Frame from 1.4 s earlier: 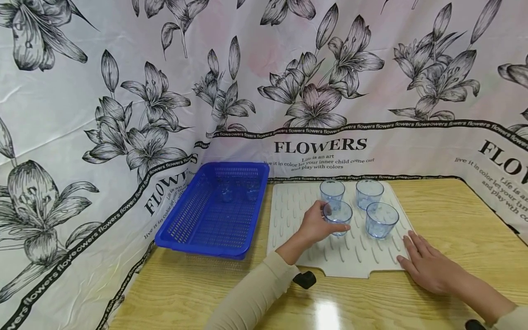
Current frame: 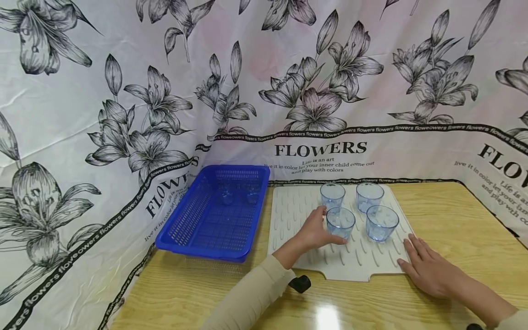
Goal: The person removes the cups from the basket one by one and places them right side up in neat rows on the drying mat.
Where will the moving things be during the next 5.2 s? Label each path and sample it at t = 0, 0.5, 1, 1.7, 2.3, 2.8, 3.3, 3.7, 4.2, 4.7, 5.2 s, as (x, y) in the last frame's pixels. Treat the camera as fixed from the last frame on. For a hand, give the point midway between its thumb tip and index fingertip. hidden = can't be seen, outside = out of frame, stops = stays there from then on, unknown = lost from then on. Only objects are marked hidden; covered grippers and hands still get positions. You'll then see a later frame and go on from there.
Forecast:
left hand: (339, 222) (330, 212) (322, 208) (307, 203) (278, 190) (251, 175) (236, 173) (224, 172) (225, 178) (228, 186) (230, 187)

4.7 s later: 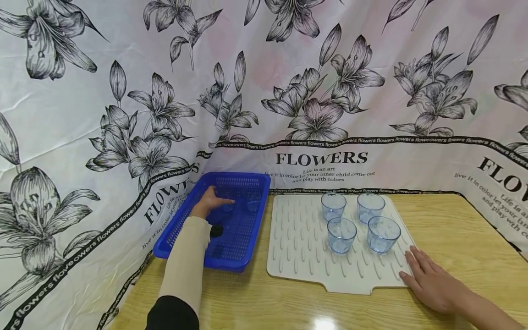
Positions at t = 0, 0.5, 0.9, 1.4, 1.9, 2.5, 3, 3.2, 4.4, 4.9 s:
clear blue cup: (227, 202) (226, 202) (226, 201) (224, 196) (224, 189) (225, 184) (228, 182) (230, 182) (242, 185) (246, 186)
left hand: (228, 193) (230, 194) (230, 194) (227, 187) (228, 178) (230, 176) (234, 175) (237, 176) (249, 180) (252, 181)

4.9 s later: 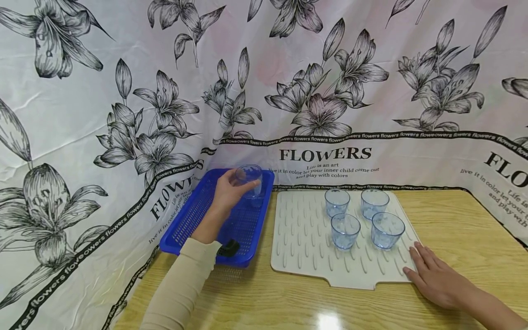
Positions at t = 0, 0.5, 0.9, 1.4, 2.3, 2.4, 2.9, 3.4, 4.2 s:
clear blue cup: (250, 182) (254, 182) (259, 183) (266, 183) (276, 186) (278, 187) (284, 186) (288, 186) (292, 189)
left hand: (256, 178) (260, 178) (265, 178) (270, 178) (279, 180) (280, 181) (287, 180) (290, 180) (295, 183)

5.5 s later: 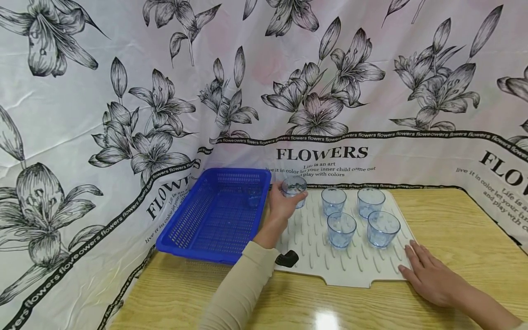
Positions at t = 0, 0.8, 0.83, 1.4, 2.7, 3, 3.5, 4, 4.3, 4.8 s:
clear blue cup: (294, 192) (297, 197) (297, 197) (297, 202) (300, 204) stops
left hand: (299, 186) (301, 189) (301, 190) (301, 195) stops

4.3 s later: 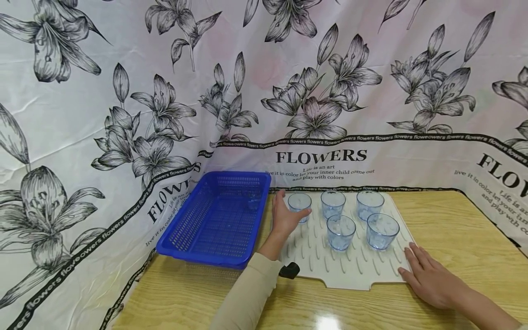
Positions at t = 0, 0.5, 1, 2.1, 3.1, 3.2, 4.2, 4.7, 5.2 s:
left hand: (300, 197) (302, 198) (310, 206) (285, 190) (256, 178) (254, 178) (248, 179) (249, 188) (254, 192)

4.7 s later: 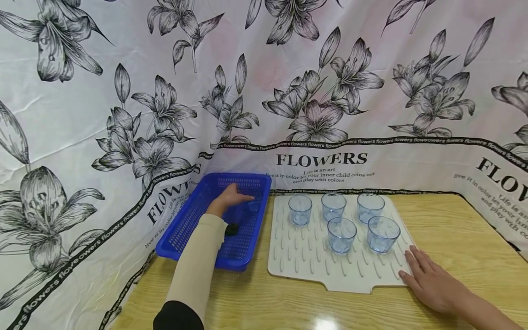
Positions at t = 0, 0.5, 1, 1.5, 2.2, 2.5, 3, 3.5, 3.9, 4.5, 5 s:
clear blue cup: (253, 202) (253, 202) (252, 202) (249, 200) (248, 195) (247, 193) (248, 190) (251, 187) (253, 186) (257, 185) (260, 187)
left hand: (249, 190) (254, 194) (256, 195) (253, 193) (252, 187) (252, 185) (253, 182) (255, 180) (257, 179) (261, 179) (263, 180)

